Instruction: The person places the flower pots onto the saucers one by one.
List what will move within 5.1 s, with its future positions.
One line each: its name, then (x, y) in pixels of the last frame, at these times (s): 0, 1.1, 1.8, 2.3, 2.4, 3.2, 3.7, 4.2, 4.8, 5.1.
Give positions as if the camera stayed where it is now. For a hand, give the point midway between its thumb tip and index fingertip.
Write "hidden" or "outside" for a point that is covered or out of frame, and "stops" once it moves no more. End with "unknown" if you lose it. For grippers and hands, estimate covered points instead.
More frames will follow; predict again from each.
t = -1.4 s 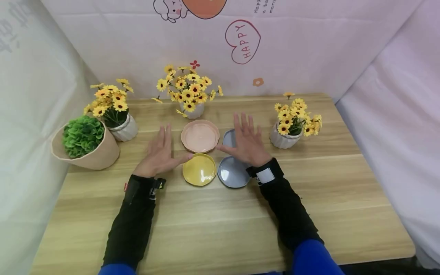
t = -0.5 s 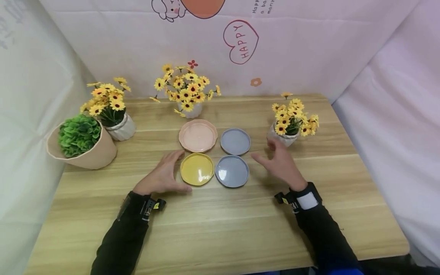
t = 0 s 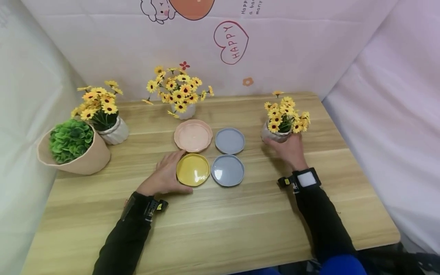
white pot of yellow flowers: (282, 123) (279, 123) (272, 127) (267, 133) (265, 135) (252, 139) (242, 141) (231, 144) (224, 145) (221, 146)
pink saucer: (193, 136) (193, 136) (193, 136) (193, 136) (193, 136) (189, 133) (185, 133) stops
small gray saucer: (230, 141) (230, 141) (230, 141) (230, 141) (230, 141) (222, 139) (218, 135) stops
large glossy gray saucer: (228, 170) (228, 170) (228, 170) (228, 170) (228, 170) (228, 170) (225, 178) (223, 184) (221, 188) (221, 191)
right hand: (281, 128) (275, 122) (269, 127) (264, 134) (262, 135) (248, 141) (240, 144) (229, 147) (223, 149) (219, 149)

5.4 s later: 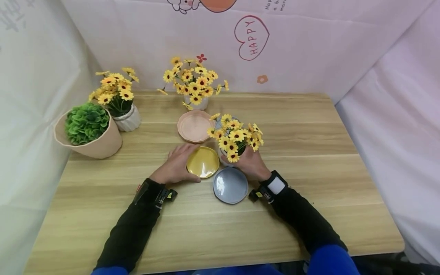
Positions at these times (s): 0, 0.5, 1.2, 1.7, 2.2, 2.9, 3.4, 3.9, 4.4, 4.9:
white pot of yellow flowers: (234, 142) (230, 138) (206, 144) (202, 150) (204, 150) (210, 148) (220, 147) (235, 145) (250, 144) (267, 140)
yellow saucer: (203, 163) (203, 162) (201, 165) (201, 165) (202, 165) (208, 163) (216, 162) (230, 158) (244, 157) (260, 155)
left hand: (206, 162) (206, 162) (204, 161) (205, 163) (206, 164) (205, 161) (210, 159) (231, 158) (243, 157) (259, 152)
right hand: (231, 145) (225, 141) (205, 146) (201, 150) (203, 152) (210, 153) (217, 151) (231, 148) (246, 147) (262, 146)

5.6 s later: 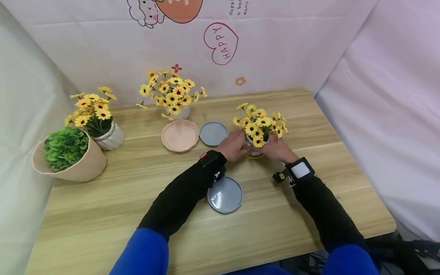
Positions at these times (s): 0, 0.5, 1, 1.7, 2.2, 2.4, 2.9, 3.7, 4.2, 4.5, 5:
white pot of yellow flowers: (258, 131) (262, 119) (263, 113) stops
yellow saucer: (254, 146) (258, 136) (259, 129) (257, 128) stops
pink saucer: (180, 136) (180, 136) (180, 136) (180, 136) (180, 136) (180, 136) (180, 136) (179, 136) (179, 141) (181, 148) (186, 157)
left hand: (253, 140) (257, 127) (259, 121) (246, 126) (207, 144) (170, 148) (80, 164) (87, 163) stops
right hand: (258, 136) (259, 125) (261, 119) (260, 121) (235, 141) (210, 140) (185, 136) (182, 134) (184, 142) (187, 147) (193, 160)

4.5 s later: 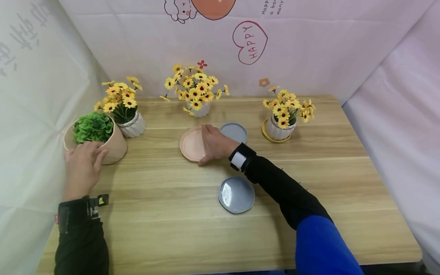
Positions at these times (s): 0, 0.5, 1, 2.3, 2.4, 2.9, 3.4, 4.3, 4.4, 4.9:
pink saucer: (199, 144) (203, 154) (211, 159) stops
small gray saucer: (233, 134) (236, 138) (241, 140) (244, 138) stops
pink pot with green plant: (96, 138) (95, 139) (96, 138) (108, 146) (111, 146) (126, 147) (145, 147) (169, 145) stops
left hand: (110, 149) (110, 149) (110, 150) (123, 160) (125, 160) (139, 163) (157, 164) (181, 164) stops
right hand: (204, 144) (209, 157) (217, 162) (219, 161) stops

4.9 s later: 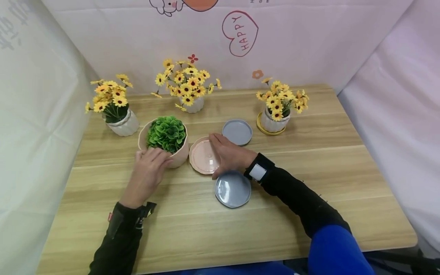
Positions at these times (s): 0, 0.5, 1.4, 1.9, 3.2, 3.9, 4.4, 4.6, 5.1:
pink saucer: (208, 155) (207, 155) (215, 157) (214, 157) (209, 147) (211, 135) (213, 129) (214, 127) (215, 121)
pink pot with green plant: (164, 142) (167, 138) (208, 144) (208, 144) (205, 133) (208, 120) (211, 115) (212, 112) (214, 106)
left hand: (177, 161) (178, 158) (214, 164) (206, 150) (199, 132) (206, 116) (205, 110) (208, 108) (208, 102)
right hand: (215, 156) (215, 156) (224, 146) (223, 141) (213, 130) (216, 116) (218, 109) (219, 107) (223, 100)

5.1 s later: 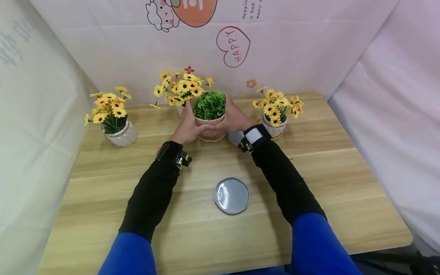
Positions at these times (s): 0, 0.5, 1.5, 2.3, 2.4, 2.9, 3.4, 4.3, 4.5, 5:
pink saucer: (212, 128) (214, 123) (218, 117) stops
small gray saucer: (241, 135) (241, 135) (241, 135) (243, 135) (244, 137) (250, 143) (251, 141) (246, 143) (246, 144) (240, 147)
pink pot with green plant: (210, 115) (214, 109) (217, 102) stops
white pot of spreading yellow flowers: (184, 93) (184, 93) (184, 93) (184, 93) (185, 92) (189, 91) (189, 91) (180, 103) (179, 106) (172, 115)
left hand: (204, 110) (207, 105) (210, 104) (189, 112) (188, 108) (193, 101) (193, 102) (185, 111) (183, 113) (181, 120)
right hand: (219, 108) (223, 104) (231, 102) (241, 134) (242, 135) (241, 145) (241, 145) (240, 144) (240, 144) (236, 146)

